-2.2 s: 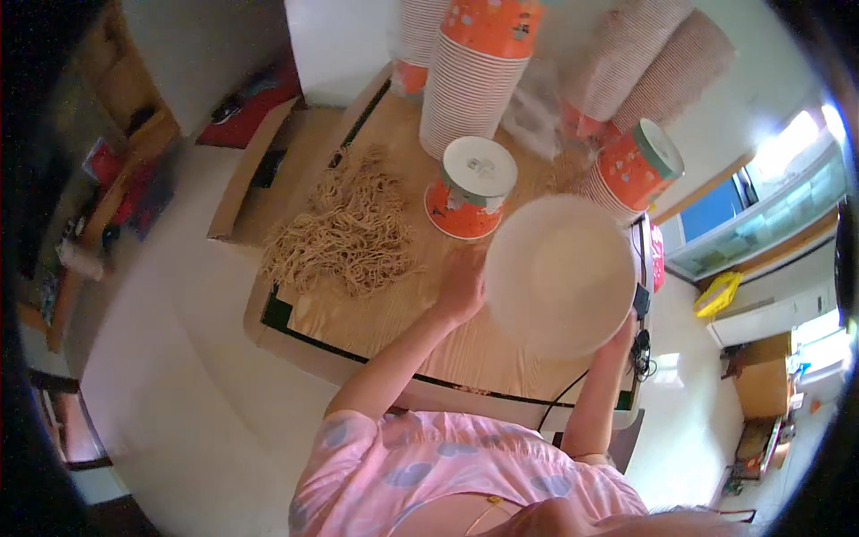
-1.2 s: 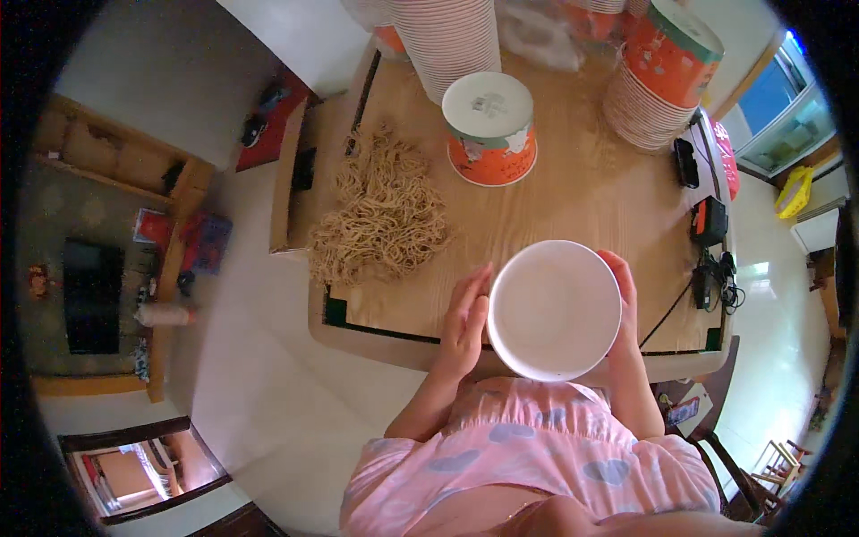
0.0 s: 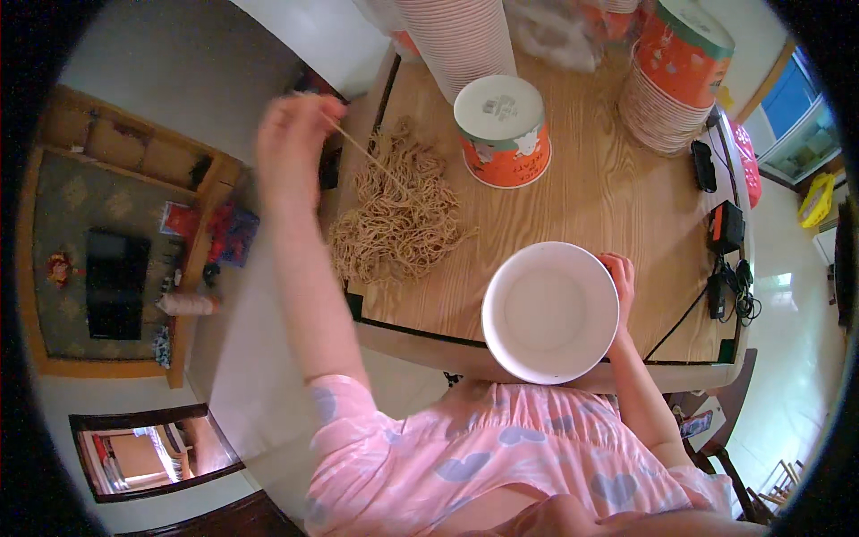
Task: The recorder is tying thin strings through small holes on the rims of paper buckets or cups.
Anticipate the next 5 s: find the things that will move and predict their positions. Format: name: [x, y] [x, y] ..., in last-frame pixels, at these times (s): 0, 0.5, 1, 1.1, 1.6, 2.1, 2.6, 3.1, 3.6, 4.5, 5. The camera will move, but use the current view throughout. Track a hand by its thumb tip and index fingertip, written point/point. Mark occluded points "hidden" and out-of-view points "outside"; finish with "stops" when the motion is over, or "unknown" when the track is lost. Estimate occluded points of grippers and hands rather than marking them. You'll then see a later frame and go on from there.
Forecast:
orange paper bucket with white interior: [550, 313] [552, 311] [530, 343] [527, 346] [522, 345] [522, 345] [517, 344] [525, 337] [565, 326] stops
thin tan twine string: [365, 152] [294, 220] [548, 288] [548, 288] [548, 285] [547, 285] [546, 282] [547, 261] [550, 244] [550, 248] [550, 239]
left hand: [315, 101]/[318, 105] [259, 110]/[262, 109] [539, 291]/[534, 289] [537, 289]/[532, 289] [535, 288]/[528, 286] [533, 288]/[526, 284] [538, 286]/[530, 283] [539, 277]/[534, 265] [550, 247]/[551, 248] [532, 264]/[526, 256] [535, 257]/[544, 255]
right hand: [597, 275]/[603, 262] [595, 248]/[595, 235] [571, 298]/[578, 282] [570, 301]/[578, 286] [565, 305]/[576, 292] [564, 308]/[576, 294] [566, 273]/[559, 269] [558, 256]/[559, 256] [553, 235]/[557, 232] [551, 231]/[565, 233] [555, 229]/[559, 227]

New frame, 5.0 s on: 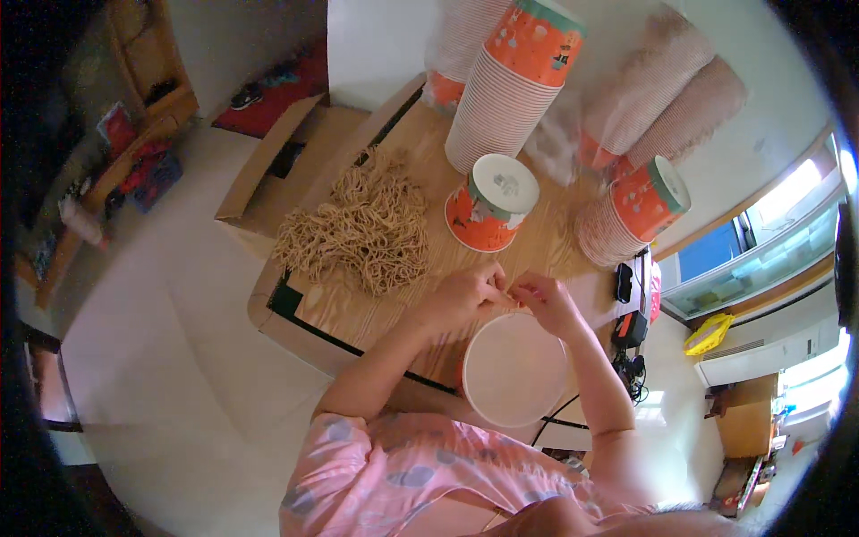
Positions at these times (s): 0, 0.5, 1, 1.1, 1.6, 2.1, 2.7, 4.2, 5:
thin tan twine string: [510, 298] [512, 304] [511, 309] [508, 307] [503, 307] [506, 309] [500, 307] [488, 312] [501, 305]
left hand: [495, 309]/[504, 308] [510, 310]/[507, 308] [507, 306]/[504, 309] [506, 307]/[504, 311] [501, 301]/[504, 307] [502, 312]/[502, 308] [494, 308]/[494, 303] [484, 305]/[488, 301] [483, 295]/[487, 296]
right hand: [516, 291]/[517, 291] [518, 303]/[520, 301] [518, 306]/[523, 305] [516, 308]/[521, 307] [514, 315]/[511, 308] [513, 311]/[514, 306] [508, 312]/[509, 300] [500, 312]/[499, 313] [512, 305]/[509, 304]

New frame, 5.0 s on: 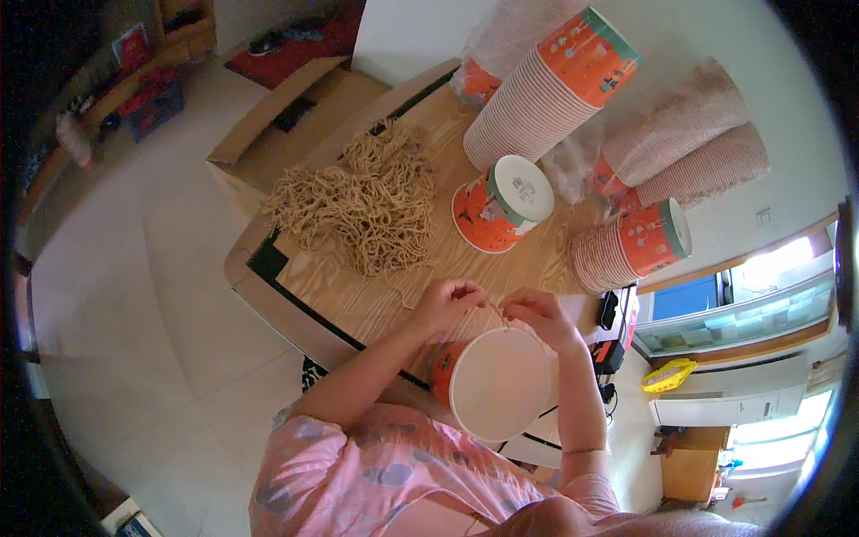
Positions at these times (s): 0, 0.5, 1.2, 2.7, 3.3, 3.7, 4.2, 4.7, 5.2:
orange paper bucket with white interior: [498, 383] [491, 387] [482, 396] [476, 402] [472, 364] [472, 371] [442, 361] [493, 369] [488, 361]
thin tan twine string: [495, 310] [497, 316] [490, 323] [496, 343] [471, 284] [514, 369] [512, 340] [512, 371] [497, 319]
left hand: [480, 296]/[482, 298] [488, 308]/[490, 308] [478, 304]/[473, 302] [483, 343]/[482, 339] [446, 268]/[452, 260] [445, 312]/[439, 279] [421, 312]/[413, 303] [530, 348]/[538, 323] [491, 320]/[490, 317]
right hand: [507, 312]/[504, 310] [498, 315]/[500, 312] [501, 342]/[501, 335] [512, 358]/[508, 351] [509, 418]/[502, 407] [526, 346]/[523, 338] [531, 318]/[534, 317] [536, 351]/[544, 344] [512, 333]/[522, 314]

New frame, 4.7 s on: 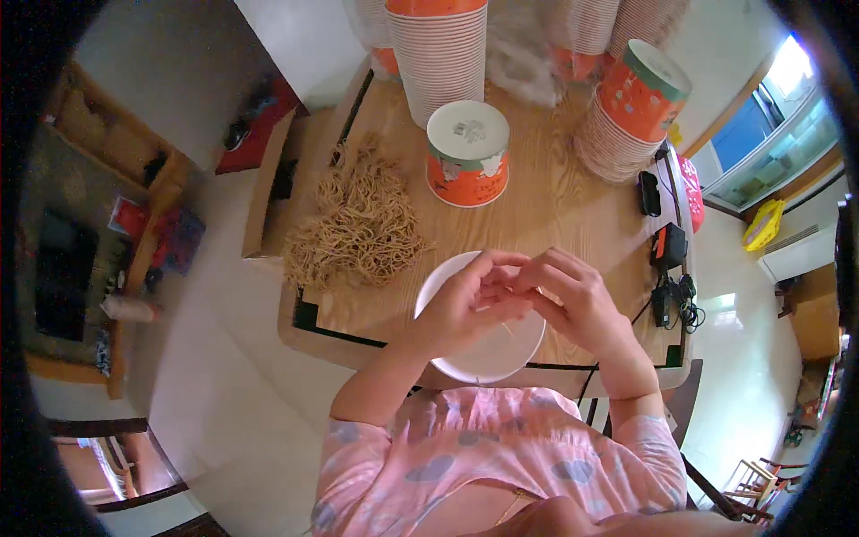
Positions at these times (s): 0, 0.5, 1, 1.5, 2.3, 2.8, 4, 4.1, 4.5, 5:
orange paper bucket with white interior: [483, 336] [498, 322] [493, 324] [494, 319] [485, 336] [474, 332] [500, 349] [499, 348] [495, 350] [504, 343]
thin tan twine string: [509, 329] [498, 274] [499, 276] [490, 275] [492, 282] [505, 274] [477, 274] stops
left hand: [521, 297]/[525, 265] [491, 279]/[489, 276] [489, 279]/[487, 276] [477, 278]/[474, 274] [474, 282]/[469, 279] [471, 278]/[468, 277] [472, 282]/[472, 277] [473, 282]/[472, 278] [472, 276]/[478, 275] [475, 278]/[478, 267]
right hand: [528, 298]/[531, 288] [517, 282]/[516, 259] [512, 285]/[514, 276] [520, 276]/[523, 255] [526, 299]/[521, 279] [515, 275]/[508, 271] [491, 262]/[496, 251] [490, 263]/[495, 250] [489, 267]/[487, 237] [486, 261]/[490, 255]

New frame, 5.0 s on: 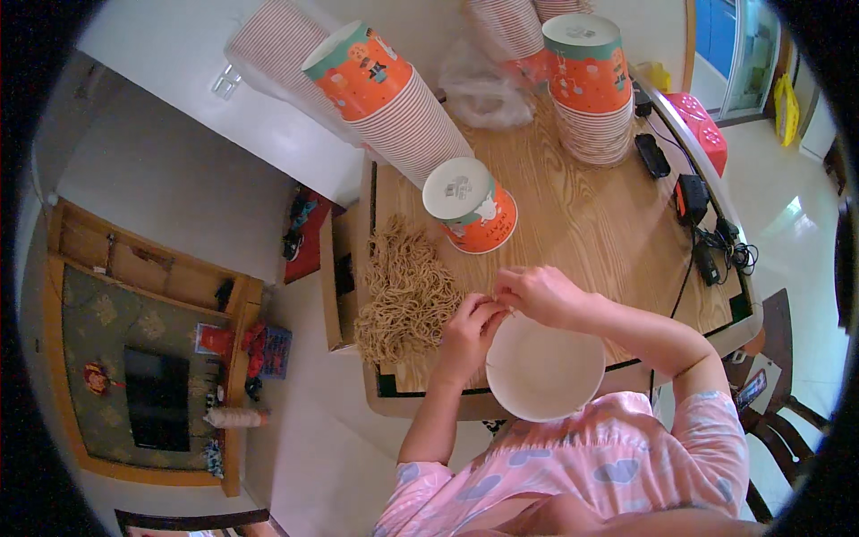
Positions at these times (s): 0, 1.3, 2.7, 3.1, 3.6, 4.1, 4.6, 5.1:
thin tan twine string: [502, 306] [503, 322] [540, 373] [534, 359] [503, 317] [513, 317] [533, 338] [542, 358]
left hand: [502, 315]/[500, 306] [496, 319]/[500, 313] [496, 322]/[491, 307] [499, 321]/[488, 304] [493, 312]/[484, 300] [497, 308]/[489, 297] [493, 318]/[486, 307] [516, 313]/[515, 297]
right hand: [502, 299]/[507, 291] [516, 327]/[506, 317] [509, 318]/[515, 309] [510, 318]/[515, 310] [512, 320]/[516, 311] [515, 311]/[519, 306] [523, 308]/[525, 305] [519, 305]/[521, 302]

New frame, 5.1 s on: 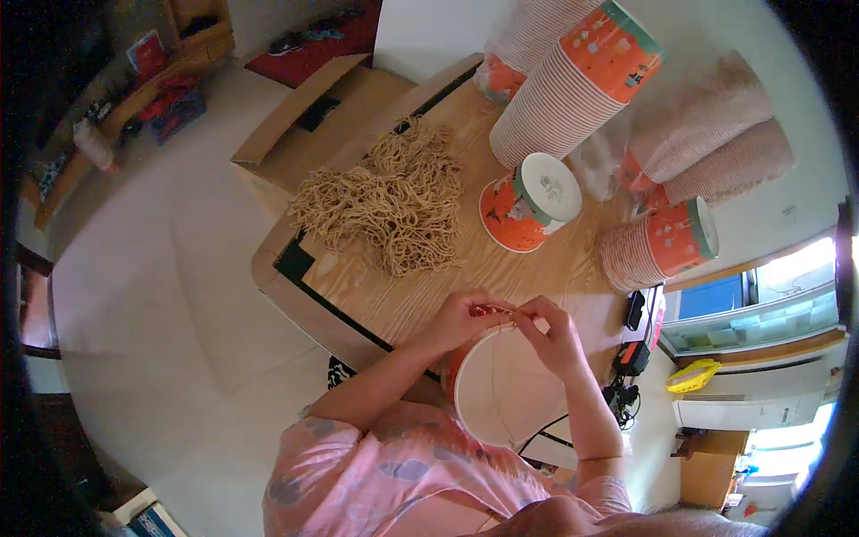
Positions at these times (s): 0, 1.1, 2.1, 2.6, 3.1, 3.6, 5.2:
orange paper bucket with white interior: [507, 385] [520, 374] [533, 378] [533, 381] [526, 408] [526, 412] [544, 357]
thin tan twine string: [494, 376] [557, 349] [526, 323] [531, 327] [533, 357] [531, 361] [559, 318]
left hand: [506, 322]/[512, 308] [514, 309]/[521, 306] [515, 325]/[518, 327] [519, 342]/[513, 341] [514, 368]/[512, 361] [522, 361]/[522, 353] [513, 326]/[524, 307]
right hand: [519, 321]/[520, 319] [543, 306]/[542, 294] [531, 313]/[534, 313] [550, 295]/[546, 299] [547, 350]/[546, 347] [539, 351]/[540, 345] [595, 343]/[599, 311]

